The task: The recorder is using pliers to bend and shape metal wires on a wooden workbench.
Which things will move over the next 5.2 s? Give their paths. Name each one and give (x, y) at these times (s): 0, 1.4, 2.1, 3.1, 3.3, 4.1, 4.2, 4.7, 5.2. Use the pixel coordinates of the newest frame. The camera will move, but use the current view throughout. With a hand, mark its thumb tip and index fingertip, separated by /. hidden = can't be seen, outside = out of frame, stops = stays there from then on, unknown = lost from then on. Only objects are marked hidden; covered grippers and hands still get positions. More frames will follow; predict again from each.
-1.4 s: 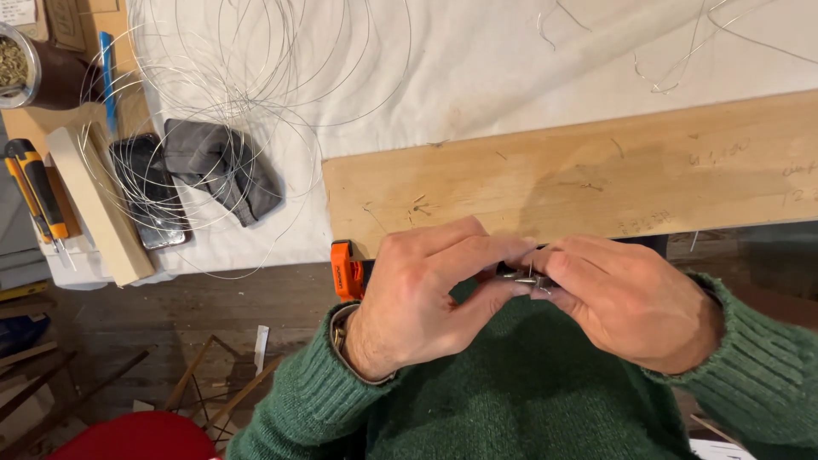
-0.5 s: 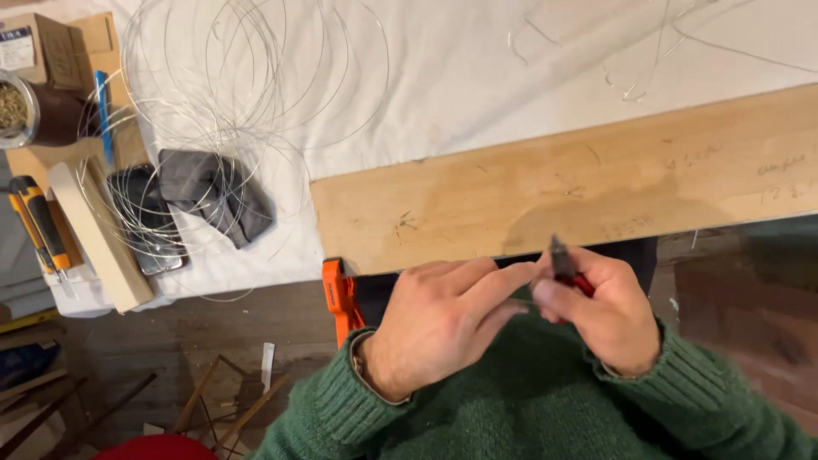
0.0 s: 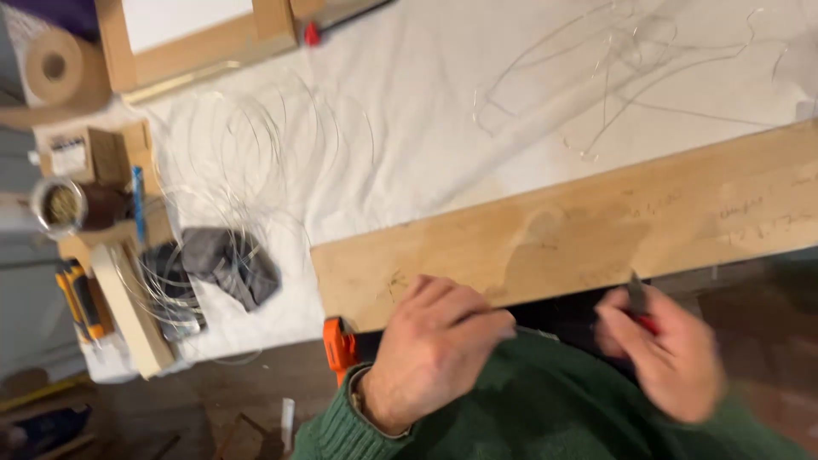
small red-handled pliers: (640, 308) (632, 205) (640, 194) (649, 209) (655, 269) (637, 307) (676, 305) (586, 358) (585, 361)
thin wire piece with twisted end: (524, 328) (588, 6) (526, 63) (526, 63) (526, 63) hidden hidden hidden hidden
thin bent silver wire piece: hidden hidden hidden hidden hidden (566, 364) (555, 357) (479, 356) (483, 359)
left hand: (498, 342)/(509, 332) outside (534, 25)/(531, 34) (447, 173)/(447, 170) (510, 310)/(517, 298) (541, 369)/(560, 357) (535, 361)/(548, 354) (513, 376)/(541, 343) (516, 363)/(544, 348)
right hand: (611, 320)/(602, 316) (615, 214)/(619, 200) (618, 197)/(614, 191) (639, 209)/(623, 207) (644, 267)/(620, 263) (633, 310)/(603, 303) (655, 307)/(621, 308) (562, 360)/(550, 341) (558, 369)/(549, 350)

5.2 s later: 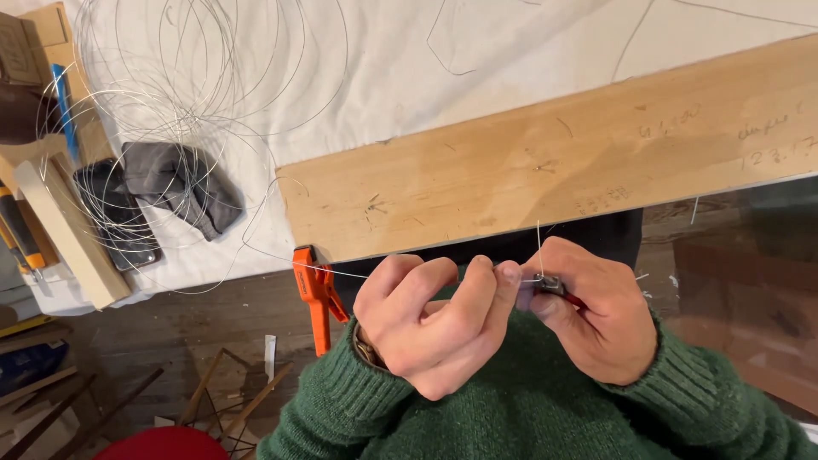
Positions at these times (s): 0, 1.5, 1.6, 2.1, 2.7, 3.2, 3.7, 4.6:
small red-handled pliers: (556, 287) (565, 305) (563, 311) (568, 299) (578, 280) (567, 245) (543, 282) (535, 293)
thin bent silver wire piece: (441, 284) (547, 285) (546, 286) (491, 259) (497, 236) (539, 265) (524, 297) (507, 268)
left hand: (476, 286)/(508, 265) (534, 318)/(532, 296) (539, 326)/(537, 298) (526, 325)/(527, 298) (526, 275)/(512, 261) (486, 300)/(475, 284) (503, 291)/(501, 274) (530, 315)/(498, 262)
right hand: (525, 296)/(518, 277) (544, 312)/(548, 295) (548, 313)/(552, 295) (566, 306)/(564, 280) (549, 278)/(554, 280) (549, 256)/(551, 282) (538, 305)/(517, 307) (523, 304)/(496, 321)

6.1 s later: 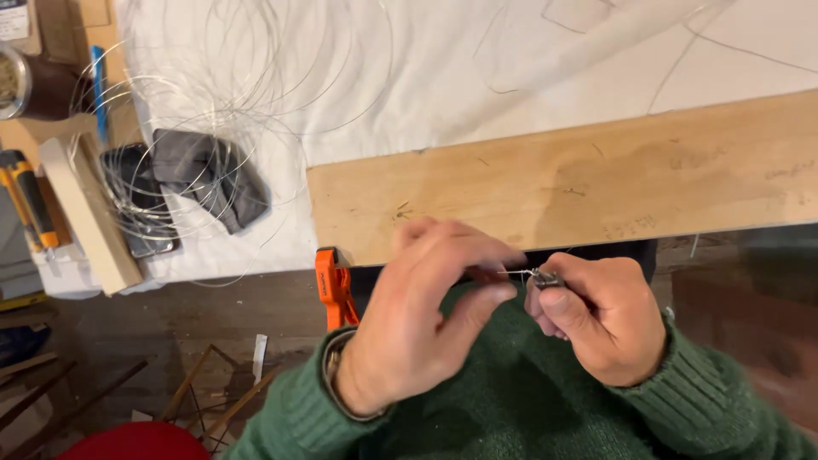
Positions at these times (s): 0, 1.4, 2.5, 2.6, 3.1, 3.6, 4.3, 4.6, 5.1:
small red-handled pliers: (547, 281) (532, 291) (544, 283) (544, 285) (548, 283) (546, 284) (547, 291) (548, 286) (558, 282)
left hand: (507, 285)/(510, 274) (487, 279)/(481, 272) (496, 267)/(484, 243) (504, 270)/(485, 245) (507, 284)/(484, 254) (498, 290)/(495, 281) (487, 287)/(486, 270) (485, 285)/(496, 245) (511, 270)/(491, 241)
right hand: (543, 290)/(545, 314) (519, 292)/(529, 301) (541, 292)/(536, 318) (539, 293)/(536, 316) (544, 294)/(541, 314) (533, 289)/(539, 310) (549, 304)/(532, 332) (550, 299)/(530, 328) (558, 295)/(540, 318)

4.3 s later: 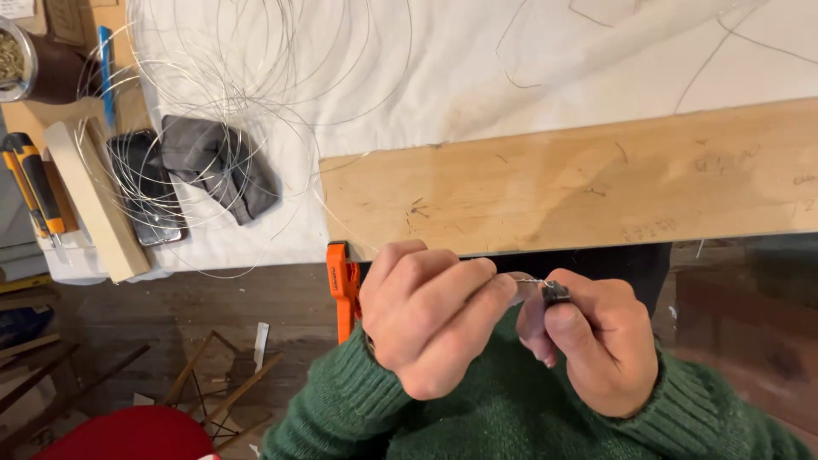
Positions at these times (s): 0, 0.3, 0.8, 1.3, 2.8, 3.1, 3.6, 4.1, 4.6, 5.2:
small red-handled pliers: (556, 295) (557, 290) (567, 286) (552, 279) (609, 281) (673, 227) (696, 214) (651, 262) (583, 289) (556, 288)
thin bent silver wire piece: (521, 281) (532, 270) (531, 267) (543, 286) (546, 275) (524, 240) (517, 220) (448, 204) (530, 223) (541, 271)
left hand: (497, 291)/(500, 275) (494, 289)/(509, 249) (522, 275)/(504, 245) (539, 291)/(522, 273) (528, 283)/(534, 268) (448, 256)/(458, 238) (390, 224)/(397, 209) (349, 164)/(335, 148) (502, 256)/(514, 239) (527, 290)/(512, 279)
right hand: (559, 309)/(539, 336) (561, 304)/(537, 332) (569, 301)/(547, 322) (538, 295)/(530, 276) (569, 264)/(570, 272) (627, 240)/(616, 248) (657, 222)/(646, 230) (617, 265)/(613, 248) (565, 297)/(545, 284) (534, 291)/(523, 258)

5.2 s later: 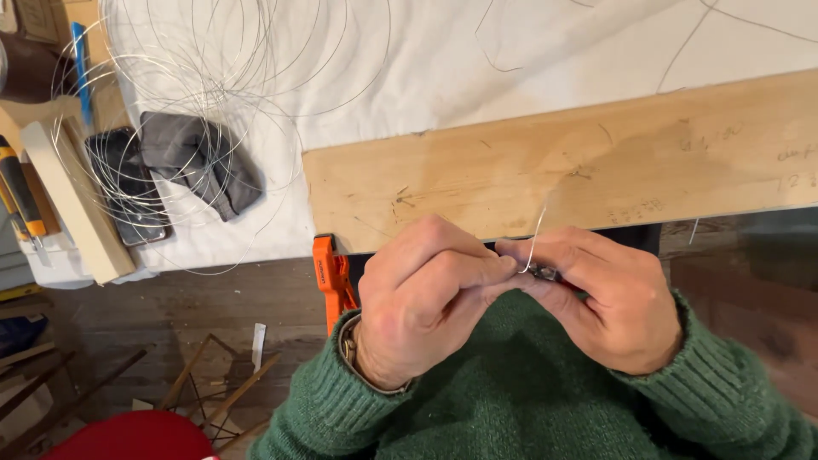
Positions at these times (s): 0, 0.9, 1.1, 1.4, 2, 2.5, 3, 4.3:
small red-handled pliers: (547, 273) (548, 285) (553, 291) (633, 251) (614, 359) (682, 297) (683, 129) outside
thin bent silver wire piece: (530, 256) (544, 265) (528, 265) (523, 253) (576, 356) (651, 322) (678, 112) hidden
left hand: (516, 274)/(500, 263) (524, 288)/(505, 277) (524, 290)/(505, 278) (438, 260)/(437, 258) (541, 443)/(580, 435) (654, 394)/(744, 393) (693, 128)/(751, 33) (401, 359)/(402, 349)
right hand: (526, 278)/(513, 245) (522, 290)/(524, 260) (527, 290)/(536, 275) (609, 260)/(598, 256) (576, 349)/(590, 327) (646, 291)/(665, 257) (644, 132)/(664, 106) outside

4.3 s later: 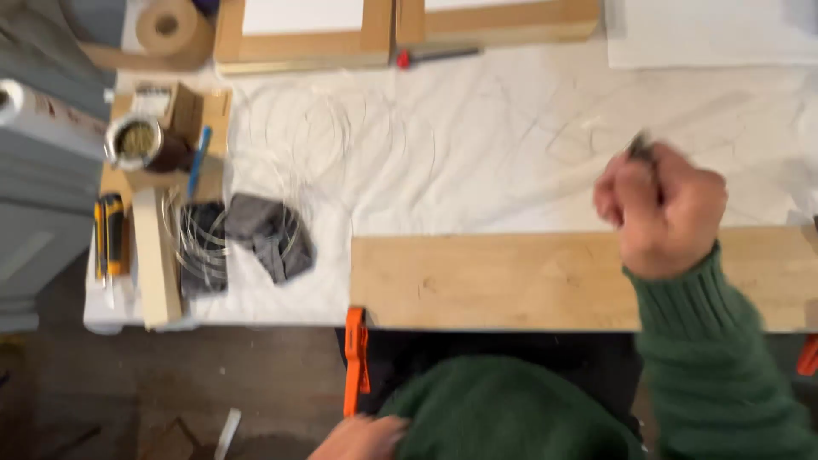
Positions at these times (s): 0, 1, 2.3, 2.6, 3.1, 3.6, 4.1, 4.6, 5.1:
small red-handled pliers: (643, 156) (583, 303) (554, 297) (562, 302) (543, 295) (550, 300) (538, 288) (534, 302) (531, 309)
thin bent silver wire piece: hidden (576, 342) (515, 310) (527, 314) (531, 256) (513, 287) (501, 258) (501, 306) (499, 287)
left hand: (390, 423)/(393, 413) (558, 324)/(582, 295) (513, 294)/(520, 289) (531, 300)/(522, 276) (516, 285)/(522, 255) (502, 288)/(504, 275) (507, 278)/(509, 260) (499, 292)/(501, 291) (498, 294)/(495, 289)
right hand: (625, 153)/(606, 189) (582, 319)/(557, 326) (542, 303)/(555, 290) (547, 304)/(548, 303) (556, 297)/(520, 323) (534, 301)/(535, 305) (540, 297)/(519, 319) (531, 296)/(529, 308) (526, 306)/(524, 320)

